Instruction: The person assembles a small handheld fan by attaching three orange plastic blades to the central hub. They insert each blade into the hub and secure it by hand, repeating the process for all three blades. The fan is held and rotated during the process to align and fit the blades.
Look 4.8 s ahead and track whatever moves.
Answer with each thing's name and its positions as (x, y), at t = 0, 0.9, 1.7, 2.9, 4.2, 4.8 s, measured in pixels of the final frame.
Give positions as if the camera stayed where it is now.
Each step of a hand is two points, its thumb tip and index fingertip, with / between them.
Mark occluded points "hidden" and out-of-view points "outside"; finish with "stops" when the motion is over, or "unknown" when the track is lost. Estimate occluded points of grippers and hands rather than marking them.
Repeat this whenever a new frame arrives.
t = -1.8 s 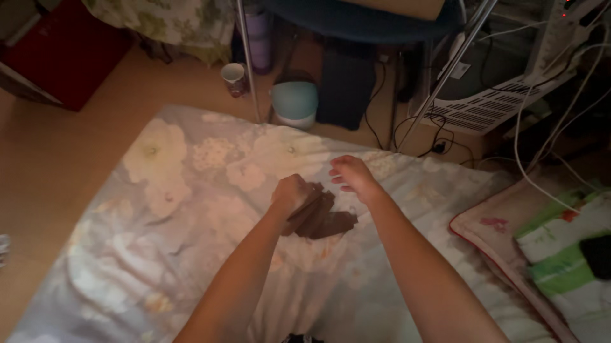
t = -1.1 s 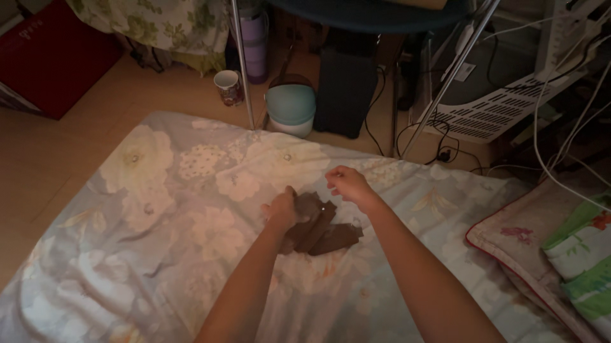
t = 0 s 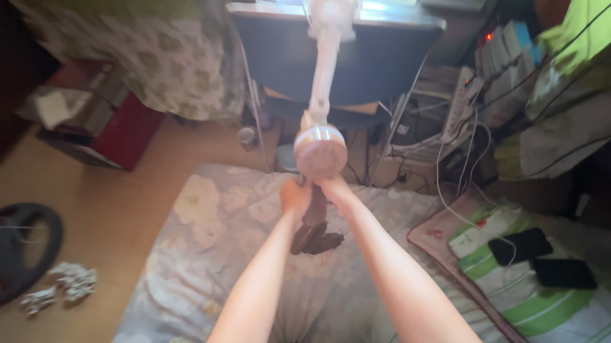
orange plastic fan blade: (316, 204) (333, 175) (315, 148) (308, 148) (299, 143) (302, 130)
left hand: (311, 176)/(306, 183) (318, 157)/(337, 171) (293, 133)/(309, 125) (298, 152)/(308, 147) (272, 138)/(288, 140) (297, 148)/(315, 155)
right hand: (314, 177)/(312, 173) (347, 161)/(349, 156) (331, 134)/(341, 116) (344, 115)/(350, 91) (331, 95)/(323, 99) (309, 126)/(306, 125)

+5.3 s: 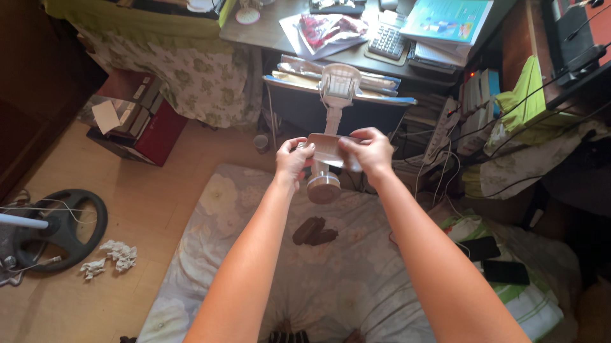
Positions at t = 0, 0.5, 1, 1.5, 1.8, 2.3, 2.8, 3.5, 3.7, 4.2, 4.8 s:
orange plastic fan blade: (333, 152) (355, 128) (354, 138) (342, 143) (340, 146) (332, 151) (331, 150) (334, 146) (332, 141) (331, 137) (329, 134)
left hand: (314, 146)/(306, 142) (331, 145)/(322, 144) (309, 174)/(296, 177) (312, 177)/(314, 187) (312, 177)/(313, 187) (309, 177)/(313, 188) (305, 176)/(309, 185) (318, 174)/(319, 167) (316, 172)/(319, 166) (317, 166)/(319, 161) (318, 164)/(320, 159)
right hand: (342, 143)/(352, 136) (337, 141)/(334, 141) (342, 153)/(341, 151) (333, 158)/(333, 151) (333, 162)/(333, 153) (329, 167)/(326, 155) (329, 166)/(326, 154) (332, 162)/(324, 160) (331, 160)/(324, 159) (329, 156)/(325, 156) (323, 168)/(323, 161)

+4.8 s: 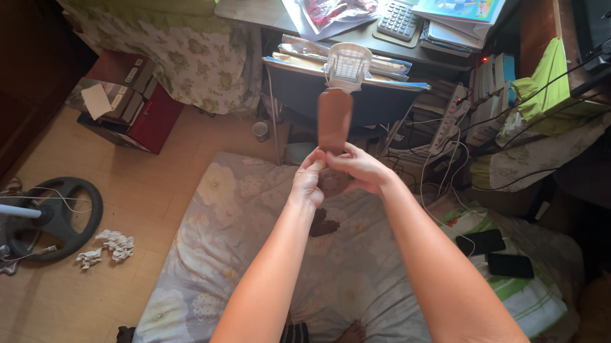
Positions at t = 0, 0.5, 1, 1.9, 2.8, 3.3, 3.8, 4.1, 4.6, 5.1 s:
orange plastic fan blade: (334, 120) (324, 119) (331, 118) (335, 120) (337, 125) (341, 126) (341, 131) (344, 120) stops
round hub of white clip fan: (333, 179) (333, 177) (333, 176) (334, 177) (333, 179) (333, 180) (328, 181) (334, 137) stops
left hand: (322, 152)/(323, 147) (320, 149)/(319, 143) (323, 150)/(323, 145) (323, 151)/(323, 150) (330, 151)/(326, 145) (330, 146)/(328, 143) (316, 152)/(315, 150) (293, 158)/(304, 157) (291, 182)/(300, 180) (305, 190)/(307, 189)
right hand: (327, 157)/(327, 149) (331, 166)/(327, 155) (339, 139)/(330, 139) (337, 143)/(331, 141) (343, 143)/(335, 141) (342, 143)/(337, 140) (343, 142)/(337, 141) (356, 140)/(344, 142) (354, 173)/(349, 170) (335, 190)/(333, 183)

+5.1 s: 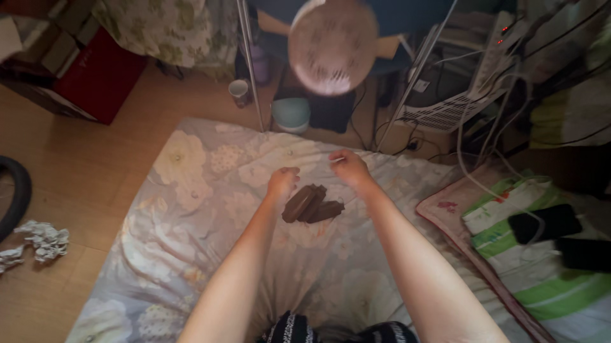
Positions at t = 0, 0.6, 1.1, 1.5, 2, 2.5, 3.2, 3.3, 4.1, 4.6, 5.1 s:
orange plastic fan blade: (298, 202) (298, 202) (302, 196) (298, 195) (304, 192) (308, 179) (318, 153) (319, 151) outside hidden hidden
left hand: (295, 171)/(298, 170) (301, 188)/(292, 180) (309, 206)/(293, 186) (305, 203)/(287, 186) (302, 192)/(301, 168) (308, 170)/(303, 162) (312, 153)/(303, 150) (312, 157)/(306, 158) (386, 140)/(382, 156) outside/(346, 11) (308, 19)/(338, 19)
right hand: (334, 168)/(332, 160) (322, 167)/(322, 161) (318, 172)/(317, 166) (318, 173)/(316, 167) (315, 184)/(313, 165) (316, 172)/(319, 165) (322, 165)/(324, 149) (325, 167)/(328, 149) (397, 105)/(395, 91) (416, 18)/(402, 4) (334, 24)/outside

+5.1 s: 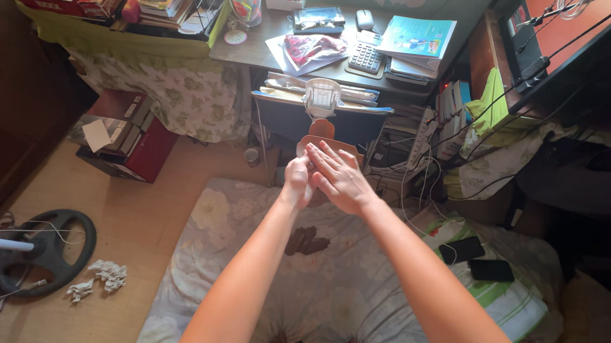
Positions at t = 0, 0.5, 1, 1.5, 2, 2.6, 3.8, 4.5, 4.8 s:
orange plastic fan blade: (331, 150) (321, 151) (313, 159) (316, 158) (301, 148) (308, 151) (298, 149) (321, 154) (338, 141)
left hand: (307, 152)/(322, 150) (301, 142)/(319, 148) (288, 140)/(294, 144) (310, 147)/(301, 147) (288, 139)/(292, 140) (299, 141)/(305, 145) (263, 124)/(282, 142) (280, 140)/(299, 153) (322, 183)/(309, 169)
right hand: (319, 173)/(312, 148) (327, 152)/(338, 147) (331, 147)/(333, 155) (330, 149)/(333, 155) (314, 158)/(309, 149) (334, 140)/(326, 144) (318, 148)/(317, 143) (336, 167)/(336, 163) (339, 157)/(340, 148)

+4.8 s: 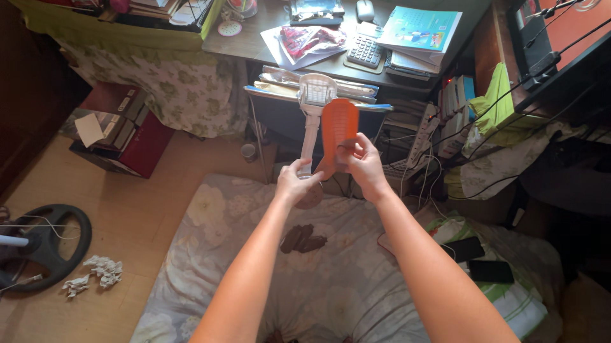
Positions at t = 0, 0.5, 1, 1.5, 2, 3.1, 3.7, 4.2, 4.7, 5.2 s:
orange plastic fan blade: (314, 134) (304, 146) (280, 154) (276, 154) (276, 154) (276, 155) (273, 155) stops
orange plastic fan blade: (339, 133) (347, 137) (343, 142) (342, 145) (343, 146) (334, 143) (334, 144) (321, 139) (318, 138) (316, 137)
round hub of white clip fan: (310, 195) (312, 192) (315, 189) stops
left hand: (322, 177)/(309, 162) (307, 173)/(310, 168) (299, 176)/(302, 169) (296, 174)/(300, 169) (297, 174)/(300, 168) (296, 174)/(299, 169) (310, 173)/(300, 159) (311, 161)/(304, 160) stops
right hand: (340, 150)/(341, 141) (338, 152)/(341, 143) (333, 157)/(333, 151) (331, 159)/(332, 153) (332, 160)/(333, 154) (326, 159)/(326, 153) (333, 157)/(327, 158) (328, 154)/(321, 157) (324, 158)/(314, 158) (321, 159)/(315, 160)

